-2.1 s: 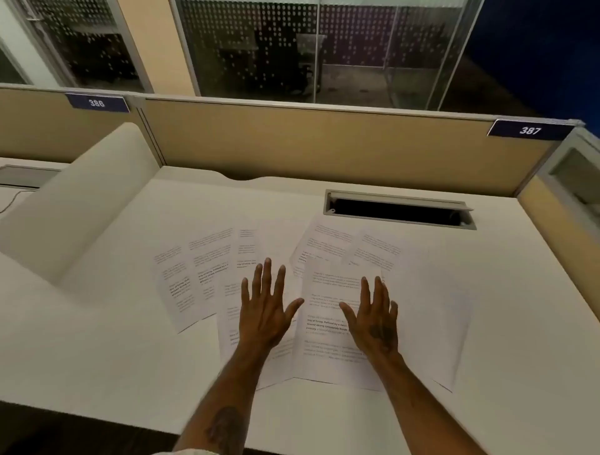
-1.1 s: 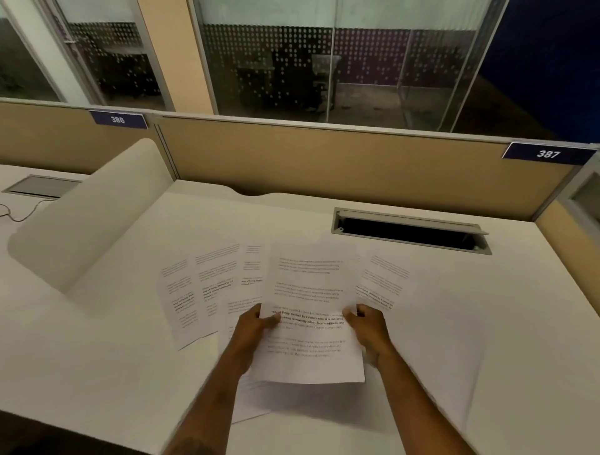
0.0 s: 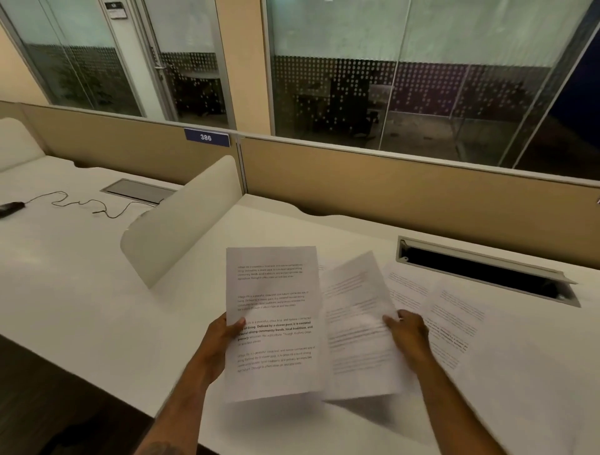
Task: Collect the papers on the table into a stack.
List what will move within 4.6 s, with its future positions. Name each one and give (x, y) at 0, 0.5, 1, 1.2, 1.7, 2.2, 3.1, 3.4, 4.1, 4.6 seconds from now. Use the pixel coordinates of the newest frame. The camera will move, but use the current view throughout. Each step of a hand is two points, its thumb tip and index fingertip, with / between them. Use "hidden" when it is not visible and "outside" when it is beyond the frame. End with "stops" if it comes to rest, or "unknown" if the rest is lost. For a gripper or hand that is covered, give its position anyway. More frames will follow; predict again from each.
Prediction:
printed paper sheet: (275, 322) (304, 306) hidden hidden hidden hidden hidden hidden hidden hidden
printed paper sheet: (359, 328) (364, 299) (333, 303) (336, 302) (345, 296) (344, 292) (337, 287) (338, 283) hidden hidden
printed paper sheet: (525, 399) (525, 399) (525, 399) (525, 399) (523, 396) (545, 348) (479, 331) (463, 327) (366, 274) (349, 286)
left hand: (248, 323)/(250, 311) (282, 303)/(282, 294) (305, 299)/(305, 290) (310, 302)/(309, 288) (321, 296)/(321, 285) (322, 292)/(321, 282) (315, 287)/(314, 278) (315, 284)/(313, 276) (318, 279)/(321, 273) (322, 289)/(318, 283)
right hand: (385, 318)/(388, 320) (378, 292)/(382, 304) (370, 297)/(374, 301) (438, 346)/(452, 354) (520, 444)/outside (474, 326)/(474, 313) unknown

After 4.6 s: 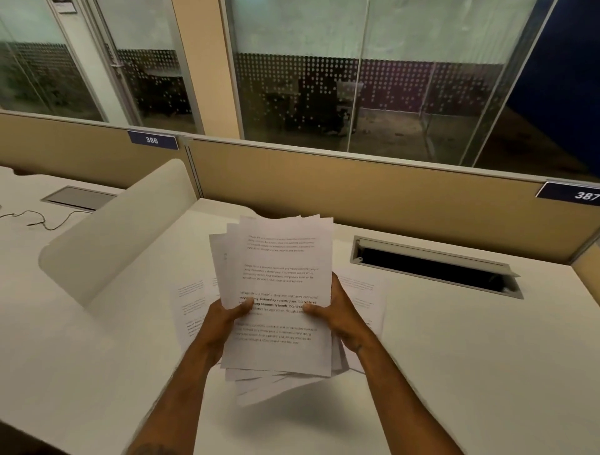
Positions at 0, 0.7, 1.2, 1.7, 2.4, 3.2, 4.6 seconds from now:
printed paper sheet: (281, 296) (219, 300) (201, 287) hidden hidden hidden hidden
printed paper sheet: (362, 310) (341, 314) (296, 261) (208, 291) (184, 305) (190, 302) (169, 297)
printed paper sheet: hidden (243, 310) (243, 310) (243, 310) (307, 312) (288, 324) (242, 283)
left hand: (254, 301)/(254, 294) (192, 310)/(196, 304) (186, 297)/(189, 291) (184, 294)/(193, 293) (155, 323)/(156, 313) (163, 316)/(165, 307) (146, 312)/(150, 304)
right hand: (300, 303)/(316, 271) (359, 330)/(373, 333) (325, 277)/(328, 266) (244, 293)/(263, 283) (345, 328)/(359, 328) (295, 324)/(309, 338) (293, 297)/(302, 287)

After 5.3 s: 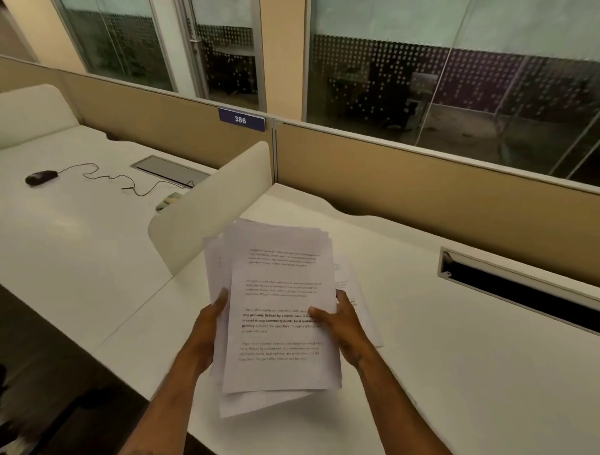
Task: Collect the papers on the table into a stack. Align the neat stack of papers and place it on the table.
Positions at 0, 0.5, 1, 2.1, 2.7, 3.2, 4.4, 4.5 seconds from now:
printed paper sheet: (283, 308) (230, 323) (199, 313) (226, 292) hidden hidden hidden hidden
printed paper sheet: (351, 296) (321, 304) (321, 292) (330, 263) (372, 325) (504, 345) (545, 385) (548, 384)
left hand: (230, 291)/(246, 298) (204, 335)/(202, 326) (177, 328)/(178, 320) (204, 302)/(206, 293) (316, 286)/(337, 301) (429, 331)/(424, 322) (461, 317)/(455, 312) (462, 313)/(463, 312)
right hand: (308, 309)/(319, 292) (341, 301)/(355, 297) (344, 304)/(354, 302) (365, 273)/(370, 266) (388, 344)/(402, 325) (506, 349)/(504, 333) (539, 344)/(528, 335) (548, 344)/(535, 334)

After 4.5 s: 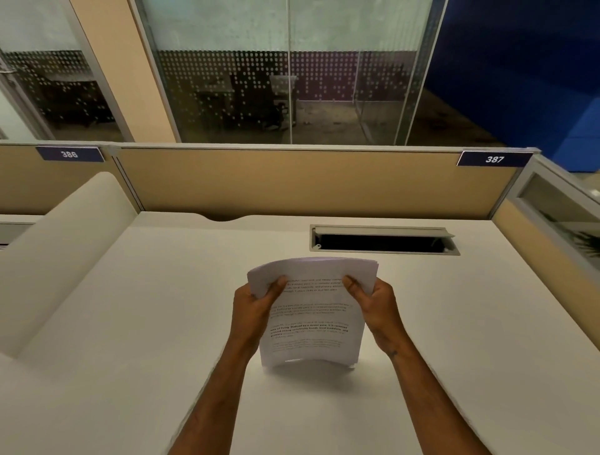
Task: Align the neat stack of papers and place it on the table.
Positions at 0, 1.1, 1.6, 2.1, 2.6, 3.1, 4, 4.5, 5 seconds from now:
printed paper sheet: (311, 312) (318, 313) (301, 301) (326, 314) (325, 313) (325, 321) (326, 315) (331, 291) (321, 284)
left hand: (283, 279)/(287, 277) (289, 284)/(293, 281) (265, 277)/(266, 279) (243, 304)/(248, 292) (265, 298)/(273, 295) (257, 291)/(266, 306) (266, 288)/(268, 299) (348, 244)/(337, 226) (275, 264)/(283, 260)
right hand: (345, 278)/(342, 274) (359, 271)/(350, 275) (355, 320)/(352, 316) (384, 303)/(377, 292) (379, 302)/(375, 294) (391, 295)/(371, 305) (392, 294)/(373, 305) (346, 257)/(341, 261) (368, 260)/(355, 254)

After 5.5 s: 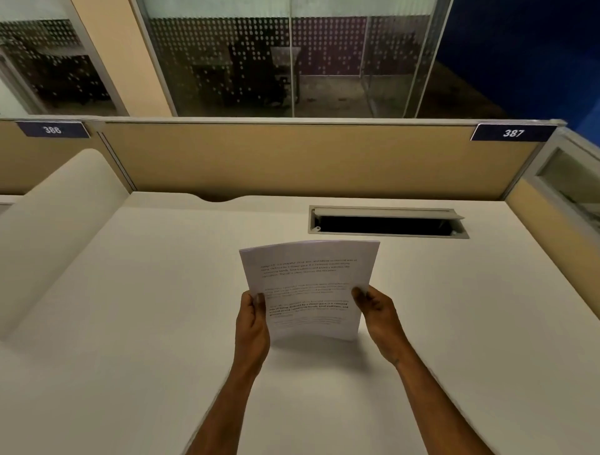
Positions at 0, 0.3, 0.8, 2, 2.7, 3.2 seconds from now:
printed paper sheet: (311, 290) (311, 289) (304, 265) (270, 230) stops
left hand: (259, 292)/(273, 295) (265, 317)/(273, 313) (261, 313)/(272, 318) (233, 247)/(234, 258) (231, 258)/(232, 256) (233, 258)/(234, 257)
right hand: (353, 287)/(342, 280) (347, 304)/(339, 298) (345, 306)/(338, 312) (302, 255)/(298, 263) (300, 259)/(299, 260) (301, 259)/(304, 260)

